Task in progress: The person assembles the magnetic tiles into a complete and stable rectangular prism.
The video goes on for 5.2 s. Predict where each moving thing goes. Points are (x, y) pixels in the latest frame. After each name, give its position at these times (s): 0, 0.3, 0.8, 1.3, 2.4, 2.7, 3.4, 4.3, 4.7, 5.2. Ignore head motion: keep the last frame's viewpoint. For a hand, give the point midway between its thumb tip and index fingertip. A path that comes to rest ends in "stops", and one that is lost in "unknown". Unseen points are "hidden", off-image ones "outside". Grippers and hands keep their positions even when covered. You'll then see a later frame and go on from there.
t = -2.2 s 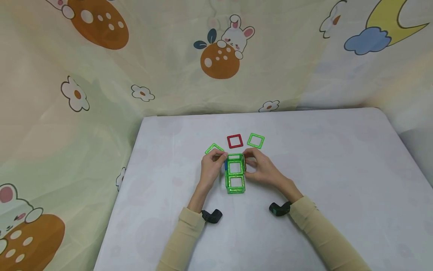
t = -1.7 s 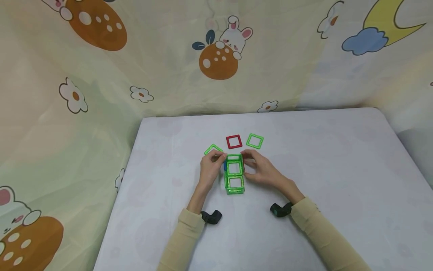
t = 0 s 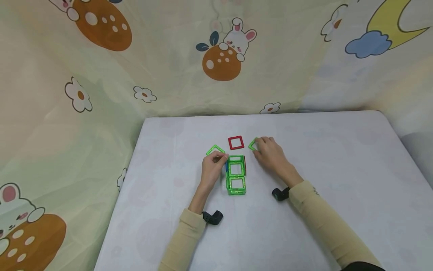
green square magnetic tile: (255, 145) (255, 148) (257, 155) (258, 161) (253, 178) (251, 182) (248, 184) stops
right hand: (257, 145) (257, 149) (256, 155) (257, 160) (254, 180) (252, 185) (249, 186) (248, 185) (247, 184) (250, 190)

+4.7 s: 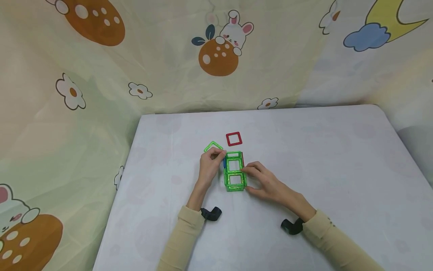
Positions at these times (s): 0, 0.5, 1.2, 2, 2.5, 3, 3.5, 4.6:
magnetic tile box structure: (234, 172) (235, 171) (235, 172) (241, 172) stops
green square magnetic tile: (245, 180) (245, 179) (246, 178) (251, 168) (251, 164) stops
left hand: (227, 152) (228, 152) (226, 153) (224, 166) (227, 171) (230, 171) (230, 172) (220, 163)
right hand: (246, 180) (248, 187) (247, 186) (259, 173) (261, 165) (261, 163) (260, 161) (259, 170)

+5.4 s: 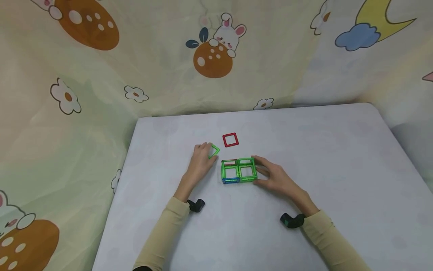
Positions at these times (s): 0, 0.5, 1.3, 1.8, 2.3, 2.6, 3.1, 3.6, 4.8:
green square magnetic tile: (212, 151) (212, 153) (211, 155) (229, 159) (243, 165) (247, 166) stops
left hand: (216, 151) (213, 154) (213, 155) (231, 160) (246, 167) (252, 169) (253, 170) (252, 167) (234, 140)

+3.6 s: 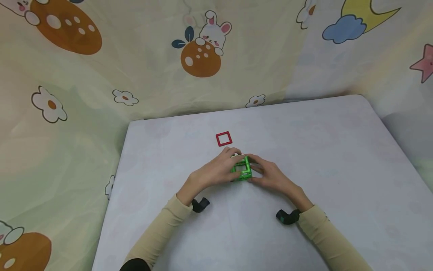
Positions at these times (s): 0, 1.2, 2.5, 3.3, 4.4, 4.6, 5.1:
red square magnetic tile: (224, 139) (225, 138) (216, 145) (220, 160) (225, 168) stops
left hand: (245, 165) (227, 138) (217, 148) (223, 163) (228, 170) (225, 169) (221, 172)

